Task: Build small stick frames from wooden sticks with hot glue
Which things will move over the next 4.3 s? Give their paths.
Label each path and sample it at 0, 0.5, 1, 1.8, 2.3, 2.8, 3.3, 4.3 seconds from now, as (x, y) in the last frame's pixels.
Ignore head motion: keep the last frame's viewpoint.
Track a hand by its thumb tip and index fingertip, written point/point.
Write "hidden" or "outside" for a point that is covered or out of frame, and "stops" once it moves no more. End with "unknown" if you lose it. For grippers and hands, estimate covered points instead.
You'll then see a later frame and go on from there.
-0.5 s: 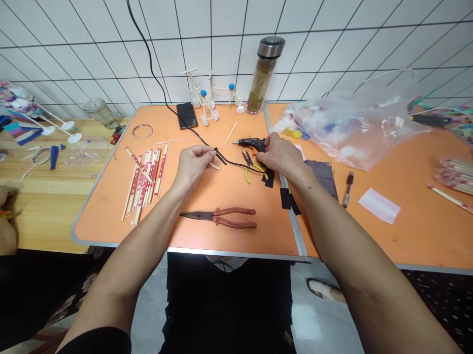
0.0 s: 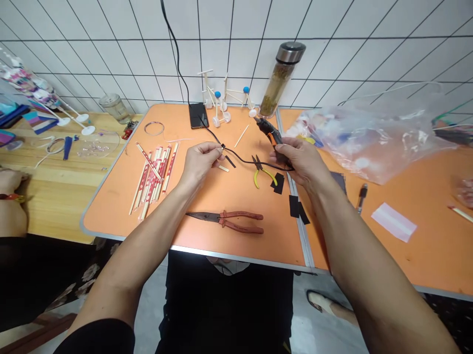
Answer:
black hot glue gun: (271, 134) (265, 136) (264, 143) (256, 152) stops
right hand: (273, 149)/(281, 141) (258, 160)/(262, 153) (260, 148)/(259, 159) (249, 161)/(252, 164) stops

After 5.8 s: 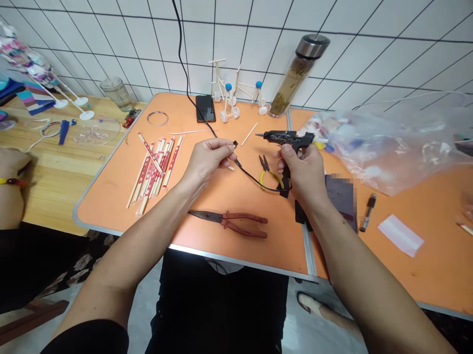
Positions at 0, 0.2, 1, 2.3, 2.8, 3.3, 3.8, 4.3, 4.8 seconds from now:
black hot glue gun: (285, 140) (284, 146) (282, 147) (288, 149) stops
short wooden stick with black ends: (234, 146) (238, 148) (240, 152) (249, 167) (249, 172) (248, 176) (248, 176) (251, 171) (251, 169)
left hand: (235, 147)/(234, 147) (239, 151)/(237, 150) (244, 153)/(240, 153) (249, 170)/(249, 171) (251, 174)/(250, 176) (248, 178)/(250, 179) (249, 177)/(250, 179) (251, 173)/(251, 174) (246, 169)/(249, 174)
right hand: (279, 144)/(286, 150) (275, 148)/(283, 152) (287, 156)/(299, 140) (255, 170)/(252, 167) (255, 174)/(253, 171) (255, 176)/(252, 175) (257, 174)/(253, 176) (256, 167)/(256, 166) (258, 166)/(260, 166)

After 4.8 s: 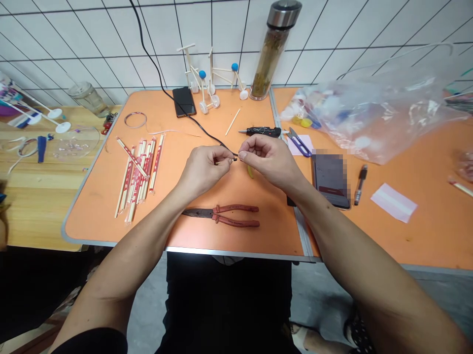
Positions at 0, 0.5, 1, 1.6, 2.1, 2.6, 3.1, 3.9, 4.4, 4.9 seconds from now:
short wooden stick with black ends: (234, 159) (232, 155) (232, 156) (231, 164) (229, 169) stops
left hand: (229, 161)/(232, 165) (230, 158)/(233, 161) (233, 160)/(232, 161) (232, 165)/(233, 166) (231, 170)/(231, 172) stops
right hand: (239, 156)/(242, 155) (238, 159)/(237, 157) (234, 160)/(236, 157) (233, 166)/(235, 161) (232, 172)/(235, 166) (232, 173)/(235, 167) (232, 170)/(236, 166) (233, 170)/(237, 165) stops

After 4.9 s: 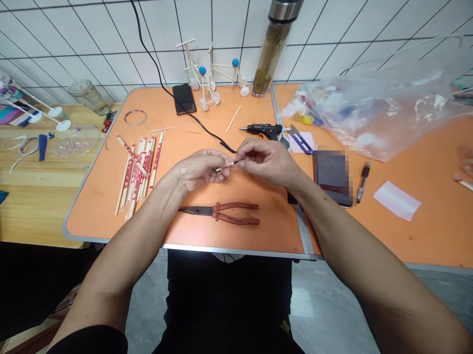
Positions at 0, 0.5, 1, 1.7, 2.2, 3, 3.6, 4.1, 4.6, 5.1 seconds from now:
short wooden stick with black ends: (227, 166) (229, 150) (234, 150) (235, 151) (234, 151) (233, 150) (233, 149) (225, 147) (226, 146) (230, 149)
left hand: (233, 167)/(232, 166) (230, 151)/(231, 151) (229, 152)/(234, 155) (230, 153)/(237, 158) (232, 151)/(236, 155) (231, 151)/(235, 152) (234, 148)/(235, 150) (231, 141)/(226, 144) (229, 139)/(227, 140) (235, 143)/(228, 146)
right hand: (235, 165)/(237, 163) (238, 155)/(246, 149) (236, 144)/(245, 144) (230, 149)/(243, 145) (231, 150)/(243, 144) (231, 152)/(242, 145) (233, 152)/(243, 144) (234, 150)/(243, 143) (226, 153)/(239, 144) (225, 153)/(238, 144)

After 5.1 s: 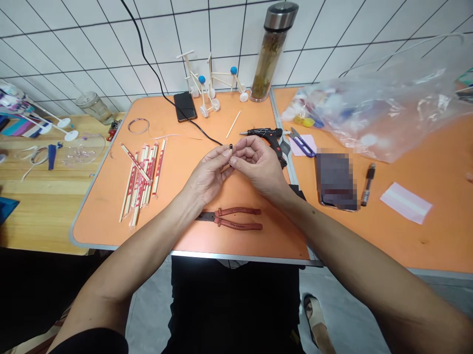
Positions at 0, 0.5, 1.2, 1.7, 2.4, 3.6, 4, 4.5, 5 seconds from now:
right hand: (225, 159)/(237, 150) (231, 156)/(244, 147) (232, 157)/(244, 147) (225, 159)/(239, 151) (225, 160)/(233, 154) (228, 159)/(235, 152) (228, 161)/(233, 153) (243, 146)/(246, 139) (229, 159)/(232, 152)

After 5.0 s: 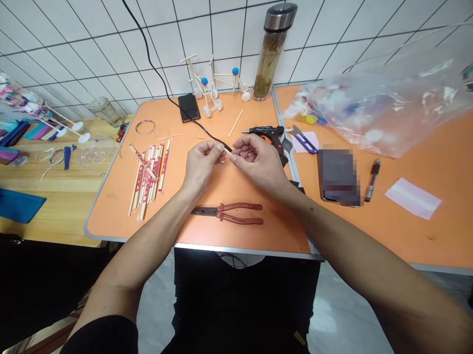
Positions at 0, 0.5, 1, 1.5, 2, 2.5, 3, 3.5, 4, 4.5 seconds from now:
short wooden stick with black ends: (227, 151) (228, 151) (228, 149) (236, 147) (241, 142) (242, 143) (239, 145) (235, 149) (234, 152) (233, 154)
short plain wooden stick: (221, 161) (221, 161) (221, 161) (221, 161) (219, 160) (220, 151) (232, 155) (233, 155) (230, 164) (228, 166)
left hand: (229, 140)/(223, 151) (226, 137)/(219, 148) (225, 138)/(219, 147) (217, 133)/(212, 132) (214, 159)/(220, 159) (217, 155)/(218, 155) (236, 162)/(235, 155) (238, 160)/(238, 156) (242, 154)/(237, 158) (240, 152)/(236, 160)
right hand: (231, 156)/(234, 149) (236, 151)/(239, 147) (227, 162)/(233, 149) (240, 153)/(239, 146) (243, 151)/(243, 144) (245, 150)/(243, 144) (243, 152)/(240, 149) (242, 154)/(237, 153) (241, 157)/(235, 154) (239, 158)/(233, 157)

